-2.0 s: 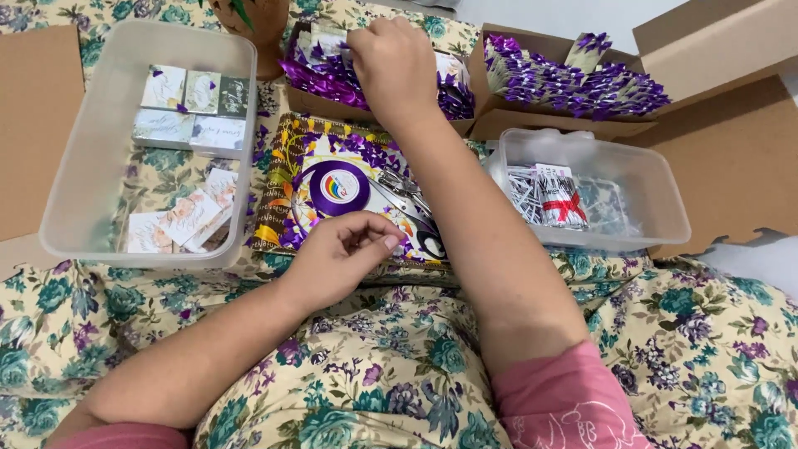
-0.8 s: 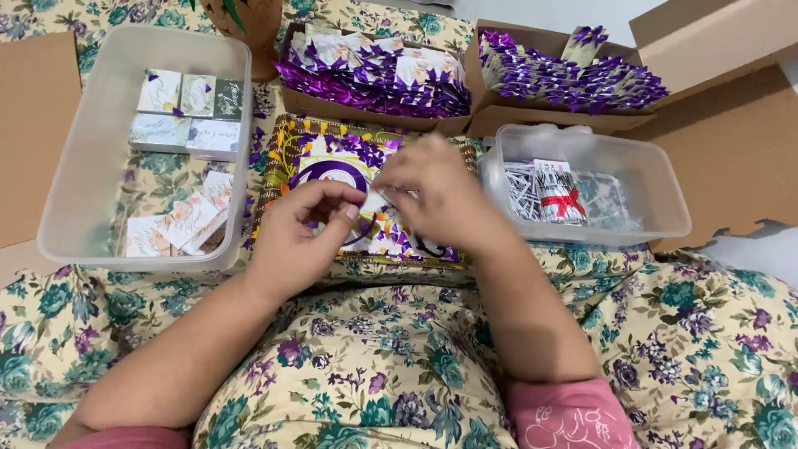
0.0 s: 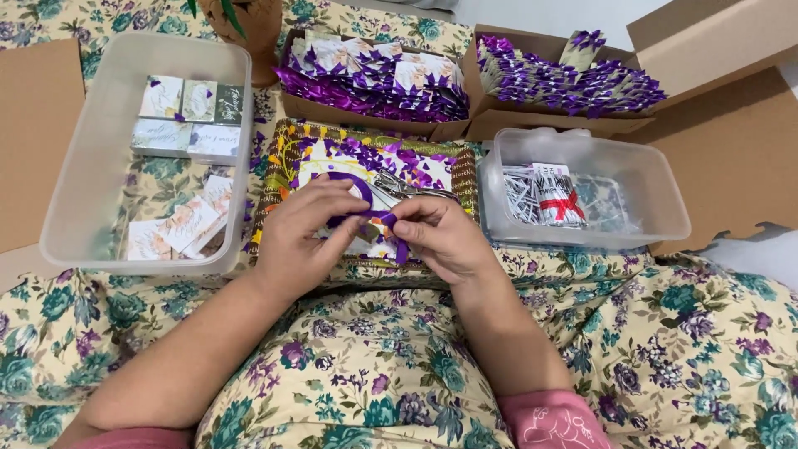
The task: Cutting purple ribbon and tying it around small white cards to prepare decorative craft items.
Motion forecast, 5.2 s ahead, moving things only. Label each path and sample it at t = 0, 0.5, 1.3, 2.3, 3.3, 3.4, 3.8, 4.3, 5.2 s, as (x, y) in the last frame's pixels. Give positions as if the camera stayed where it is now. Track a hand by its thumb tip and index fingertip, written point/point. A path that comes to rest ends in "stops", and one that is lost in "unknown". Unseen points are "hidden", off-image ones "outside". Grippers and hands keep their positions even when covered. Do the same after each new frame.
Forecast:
black-handled scissors: (419, 229) (419, 229) (419, 229) (419, 229) (419, 229) (419, 229) (416, 225) (417, 223) (412, 256)
short purple ribbon piece: (382, 220) (390, 223) (395, 225) (394, 227) (397, 231) (399, 225) (376, 202) (371, 198) (379, 208)
left hand: (358, 214)/(367, 202) (368, 229)/(387, 222) (369, 244)/(381, 224) (378, 240)/(385, 207) (376, 252)/(395, 245) (375, 250)/(394, 243) (365, 241)/(377, 215) (362, 236)/(372, 207) (367, 250)/(380, 214)
right hand: (393, 227)/(390, 218) (404, 216)/(406, 204) (421, 203)/(423, 192) (415, 207)/(411, 206) (413, 212)/(412, 210) (426, 203)/(419, 204) (437, 235)/(426, 227) (442, 248)/(434, 224) (424, 305)/(411, 254)

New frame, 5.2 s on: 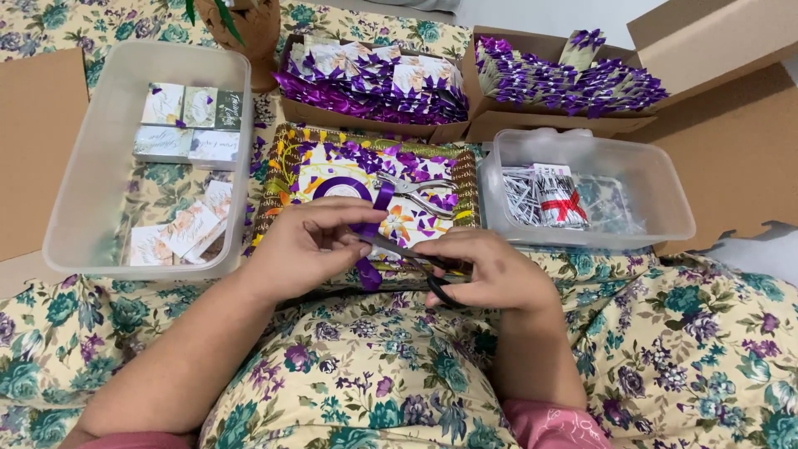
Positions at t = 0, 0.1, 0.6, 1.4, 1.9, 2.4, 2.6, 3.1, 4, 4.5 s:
black-handled scissors: (411, 257) (409, 257) (412, 264) (412, 278) (446, 228) (459, 202) (454, 207) (425, 224) (433, 226) (439, 210)
short purple ribbon piece: (379, 210) (383, 210) (384, 221) (398, 236) (352, 148) (404, 208) (407, 223) (382, 225) (380, 233) (373, 229)
left hand: (368, 252)/(380, 216) (367, 258)/(382, 222) (364, 267)/(381, 234) (372, 284)/(391, 245) (366, 203)/(361, 154) (396, 259)/(414, 207) (395, 256)/(404, 213) (378, 229)/(369, 183) (386, 250)/(387, 199) (380, 243)/(381, 195)
right hand: (425, 306)/(412, 256) (423, 307)/(407, 253) (422, 311)/(406, 258) (427, 323)/(408, 277) (412, 271)/(420, 230) (416, 233)/(434, 206) (408, 239)/(427, 218) (392, 262)/(406, 236) (407, 259)/(414, 229) (406, 249)/(418, 222)

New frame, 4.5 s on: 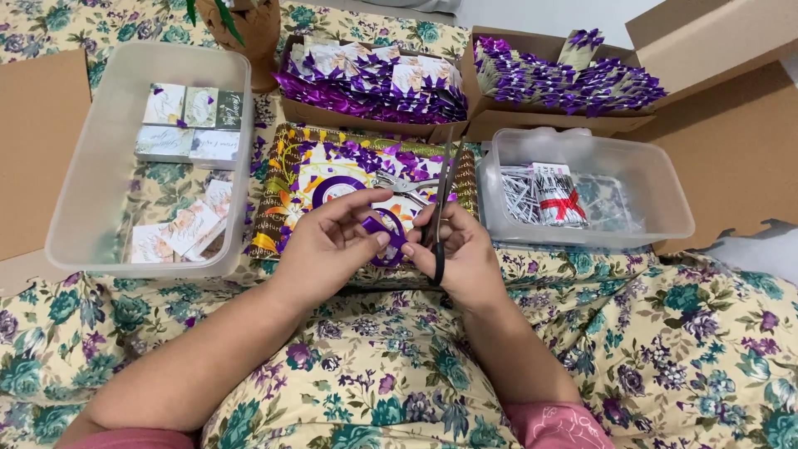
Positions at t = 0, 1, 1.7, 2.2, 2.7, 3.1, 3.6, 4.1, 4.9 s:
black-handled scissors: (440, 210) (452, 225) (434, 239) (410, 250) (411, 251) (412, 250) (422, 236) (417, 230) (396, 208)
short purple ribbon piece: (374, 228) (384, 249) (393, 253) (360, 240) (359, 243) (359, 243) (373, 236) (371, 210) (404, 254)
left hand: (381, 242)/(382, 194) (385, 255)/(392, 246) (384, 253)/(389, 245) (375, 246)/(375, 247) (373, 247)/(375, 248) (371, 250)/(375, 245) (378, 242)/(382, 233) (356, 224)/(359, 214) (388, 269)/(388, 264)
right hand: (408, 249)/(419, 222) (421, 249)/(433, 221) (403, 251)/(417, 230) (416, 286)/(412, 240) (414, 288)/(414, 244) (421, 274)/(419, 247) (420, 261)/(423, 229) (446, 254)/(439, 213) (414, 259)/(398, 239)

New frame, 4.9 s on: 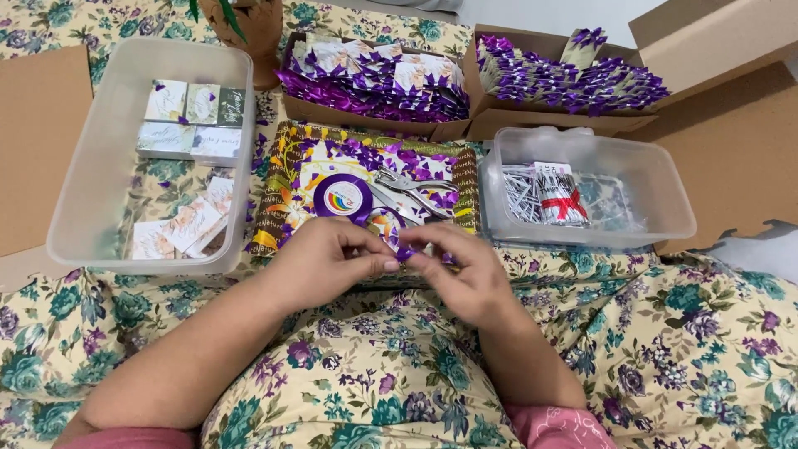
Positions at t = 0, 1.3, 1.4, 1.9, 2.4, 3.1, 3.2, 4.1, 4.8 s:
short purple ribbon piece: (403, 253) (398, 247) (399, 244) (394, 236) (397, 245) (394, 248) (393, 248) (392, 264) (391, 266)
left hand: (387, 268)/(387, 263) (395, 255)/(391, 240) (399, 253)/(394, 239) (387, 249)/(386, 220) (391, 262)/(392, 226) (388, 260)/(389, 234) (387, 260)/(388, 238) (387, 263)/(388, 247) (387, 266)/(390, 248)
right hand: (412, 258)/(397, 238) (398, 263)/(409, 251) (398, 257)/(409, 249) (400, 257)/(407, 229) (408, 253)/(416, 229) (406, 258)/(403, 226) (406, 259)/(405, 233) (537, 171)/(520, 169) (530, 202)/(527, 204)

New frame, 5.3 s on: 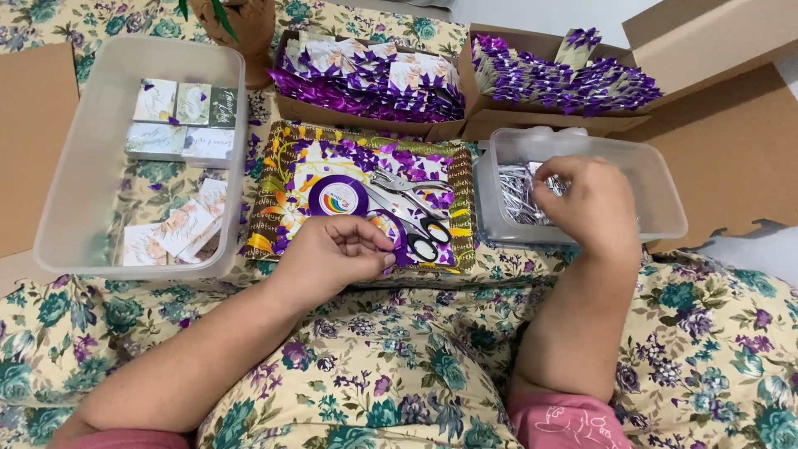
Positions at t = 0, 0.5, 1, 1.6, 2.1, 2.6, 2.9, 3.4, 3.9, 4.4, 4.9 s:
short purple ribbon piece: (389, 264) (387, 261) (388, 257) (397, 242) (391, 241) (388, 240) (386, 242) (394, 249) (392, 252) (386, 254) (385, 243)
silver twist tie: (535, 190) (414, 214) (531, 157) (389, 227) (384, 240) (382, 233) (384, 263) (396, 269) (396, 276) (395, 279) (382, 257)
left hand: (383, 266)/(386, 249) (381, 261)/(382, 245) (380, 258)/(382, 241) (380, 253)/(381, 238) (377, 250)/(377, 235) (375, 250)/(374, 234) (375, 254)/(377, 240) (382, 259)/(384, 244) (380, 257)/(380, 236) (385, 270)/(387, 227) (374, 252)/(372, 212)
right hand: (538, 189)/(540, 187) (418, 233)/(416, 211) (525, 188)/(536, 173) (394, 251)/(393, 225) (388, 256)/(390, 225) (386, 260)/(385, 222) (389, 255)/(387, 227) (404, 245)/(401, 233) (401, 249)/(399, 241) (401, 258)/(395, 256) (389, 267)/(394, 237)

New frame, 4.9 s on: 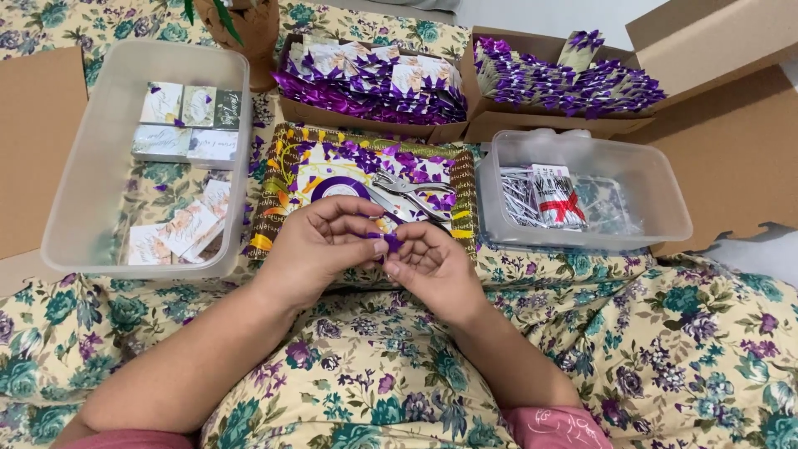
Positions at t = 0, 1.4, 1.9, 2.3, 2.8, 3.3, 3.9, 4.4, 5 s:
short purple ribbon piece: (389, 242) (377, 239) (378, 236) (392, 241) (390, 247) (400, 272) (405, 284) stops
silver twist tie: (385, 256) (380, 254) (381, 251) (388, 258) (387, 259) (403, 267) (403, 276) (400, 283) (406, 283)
left hand: (378, 250)/(376, 210) (384, 241)/(369, 205) (380, 236)/(365, 205) (380, 257)/(384, 228) (379, 255)/(381, 236) (396, 282)/(398, 262) (392, 288)/(399, 285) (393, 283)/(393, 278) (394, 281)/(397, 279)
right hand: (392, 266)/(397, 236) (379, 275)/(383, 263) (379, 272)/(384, 257) (387, 272)/(393, 260) (390, 273)/(392, 262) (411, 265)/(406, 262) (412, 265)/(403, 272) (405, 282)/(400, 290) (417, 276)/(411, 282)

